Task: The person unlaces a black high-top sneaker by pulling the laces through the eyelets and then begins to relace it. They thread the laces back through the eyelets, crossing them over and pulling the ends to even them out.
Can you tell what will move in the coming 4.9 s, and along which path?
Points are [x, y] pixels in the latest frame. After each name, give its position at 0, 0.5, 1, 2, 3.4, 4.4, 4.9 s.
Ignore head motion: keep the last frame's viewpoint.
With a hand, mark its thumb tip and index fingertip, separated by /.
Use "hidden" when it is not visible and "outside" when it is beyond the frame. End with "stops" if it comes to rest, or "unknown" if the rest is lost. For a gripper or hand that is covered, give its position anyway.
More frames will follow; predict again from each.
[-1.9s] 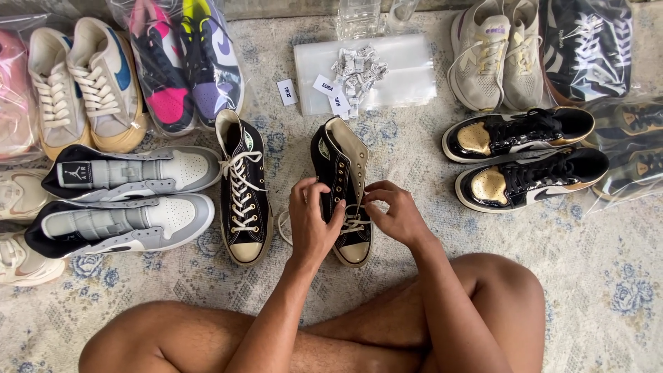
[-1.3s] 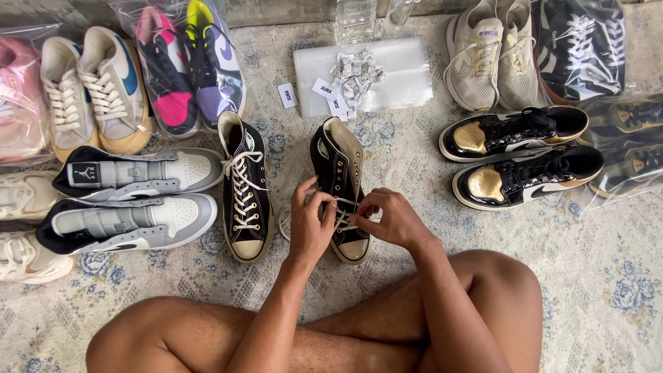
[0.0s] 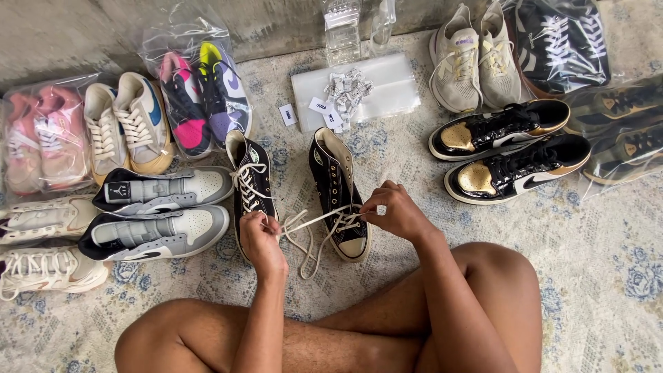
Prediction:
white shoelace: [321, 221] [344, 218] [347, 215] [339, 212] [339, 213] [345, 217] [348, 218]
left hand: [259, 215]/[261, 216] [322, 212]/[320, 204] [337, 205]/[339, 206] [314, 207]/[314, 206] [312, 211]/[315, 210] [326, 203]/[322, 202] [333, 209]/[330, 206]
right hand: [365, 220]/[364, 217] [368, 221]/[363, 216] [363, 220]/[352, 198] [363, 211]/[361, 206] [362, 212]/[367, 216] [359, 209]/[359, 204] [360, 213]/[363, 201]

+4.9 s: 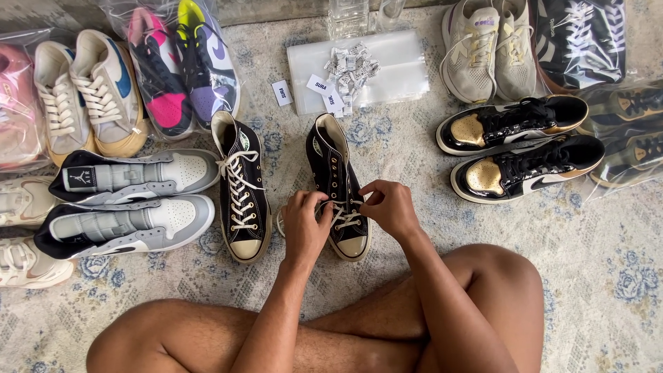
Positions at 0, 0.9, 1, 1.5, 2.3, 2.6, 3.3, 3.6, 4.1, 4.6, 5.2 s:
left hand: [329, 204]/[325, 201] [296, 205]/[298, 201] [295, 205]/[296, 201] [326, 200]/[319, 196] [324, 197]/[320, 206] [330, 205]/[327, 211] [327, 221]/[328, 229] [345, 240]/[345, 247] [335, 219]/[334, 219] [339, 220]/[338, 218] [325, 211]/[326, 217]
right hand: [359, 209]/[361, 196] [369, 194]/[367, 183] [368, 194]/[366, 187] [344, 196]/[352, 195] [344, 191]/[351, 195] [343, 192]/[352, 195] [351, 195]/[354, 198] [344, 213]/[348, 224] [349, 220]/[346, 221] [352, 223]/[347, 225] [359, 206]/[355, 212]

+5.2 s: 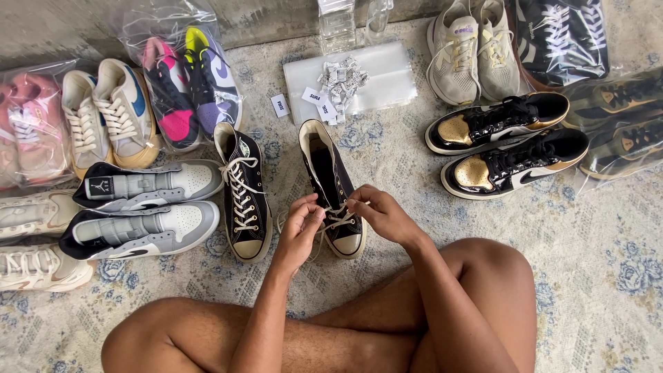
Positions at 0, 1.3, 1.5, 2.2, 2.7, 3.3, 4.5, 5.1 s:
black high-top sneaker: [333, 188] [342, 203] stops
white shoelace: [336, 217] [334, 220] [333, 233] [335, 222] [340, 249] [330, 220] [328, 221] [323, 222]
left hand: [321, 211]/[323, 218] [316, 208]/[314, 200] [310, 195]/[318, 193] [333, 168]/[333, 167] [352, 188]/[344, 178] [339, 162]/[335, 155] [331, 164]/[329, 151] [316, 167]/[315, 154]
right hand: [352, 205]/[349, 211] [367, 203]/[366, 224] [369, 203]/[368, 225] [348, 182]/[348, 183] [353, 192]/[350, 192] [352, 161]/[354, 172] [343, 156]/[334, 155] [339, 157]/[335, 154]

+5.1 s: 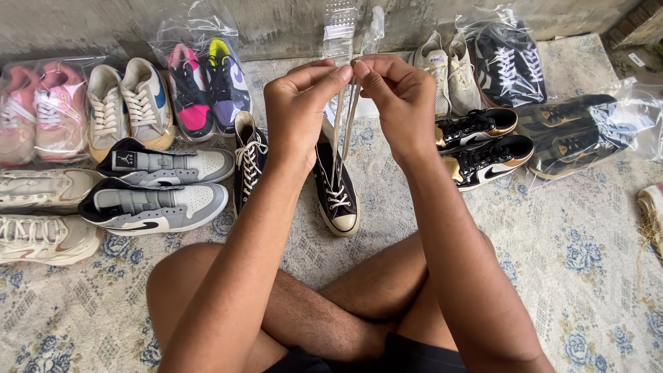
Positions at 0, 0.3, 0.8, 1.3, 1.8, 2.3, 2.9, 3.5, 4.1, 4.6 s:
white shoelace: [343, 124] [343, 124] [344, 125] [342, 124] [343, 124] [329, 172] [338, 203] [337, 208] stops
left hand: [345, 76]/[342, 73] [344, 76]/[341, 73] [346, 77]/[342, 70] [343, 72]/[338, 67] [342, 74]/[338, 68] [270, 109]/[267, 120] [325, 206]/[332, 201] [328, 207]/[331, 204] [331, 216]/[329, 218] [332, 223]/[325, 225]
right hand: [358, 72]/[355, 72] [357, 71]/[354, 71] [360, 71]/[355, 69] [358, 71]/[355, 71] [361, 74]/[357, 72] [381, 114]/[379, 120] [346, 206]/[343, 198] [341, 208]/[348, 209] [343, 208]/[338, 205] [344, 212]/[344, 211]

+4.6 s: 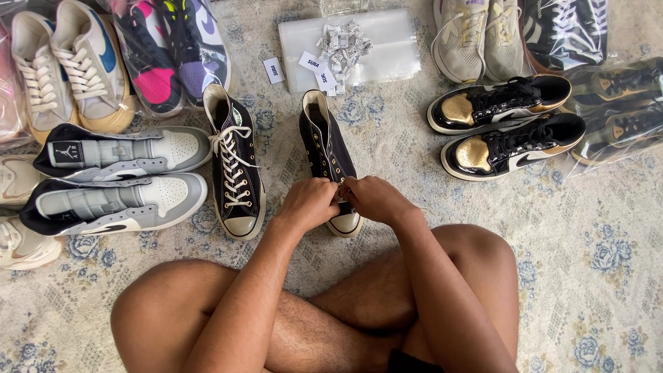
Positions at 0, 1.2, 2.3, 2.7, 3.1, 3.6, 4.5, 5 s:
left hand: [333, 203]/[326, 206] [327, 188]/[336, 178] [319, 187]/[315, 189] [324, 185]/[322, 187] [335, 185]/[334, 187] [334, 199]/[329, 203] [334, 222]/[331, 220] [326, 220]/[328, 214]
right hand: [349, 198]/[349, 194] [355, 194]/[356, 190] [349, 192]/[353, 175] [350, 193]/[351, 181] [349, 193]/[352, 185] [347, 194]/[346, 193] [351, 213]/[352, 214] [337, 201]/[349, 201]

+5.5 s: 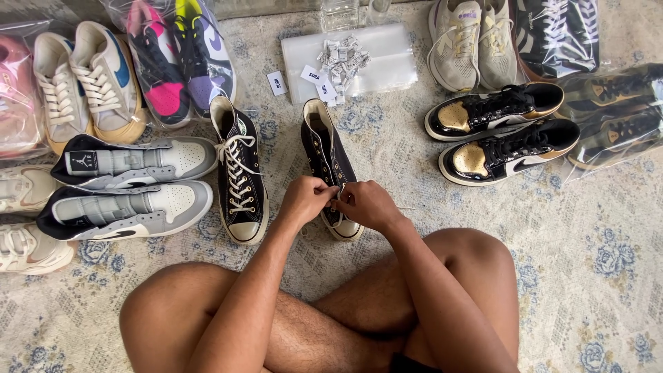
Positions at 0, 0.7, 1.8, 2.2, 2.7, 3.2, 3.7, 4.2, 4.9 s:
left hand: [332, 190]/[328, 198] [335, 198]/[331, 199] [335, 194]/[333, 199] [334, 193]/[333, 198] [330, 190]/[336, 196] [336, 193]/[339, 180] [339, 182]/[344, 178] [340, 178]/[346, 168] [309, 164]/[316, 156]
right hand: [335, 207]/[346, 207] [341, 209]/[348, 207] [333, 215]/[346, 207] [330, 205]/[342, 205] [343, 194]/[342, 200] [345, 186]/[341, 199] [344, 180]/[343, 200] [347, 174]/[346, 191] [345, 185]/[344, 209]

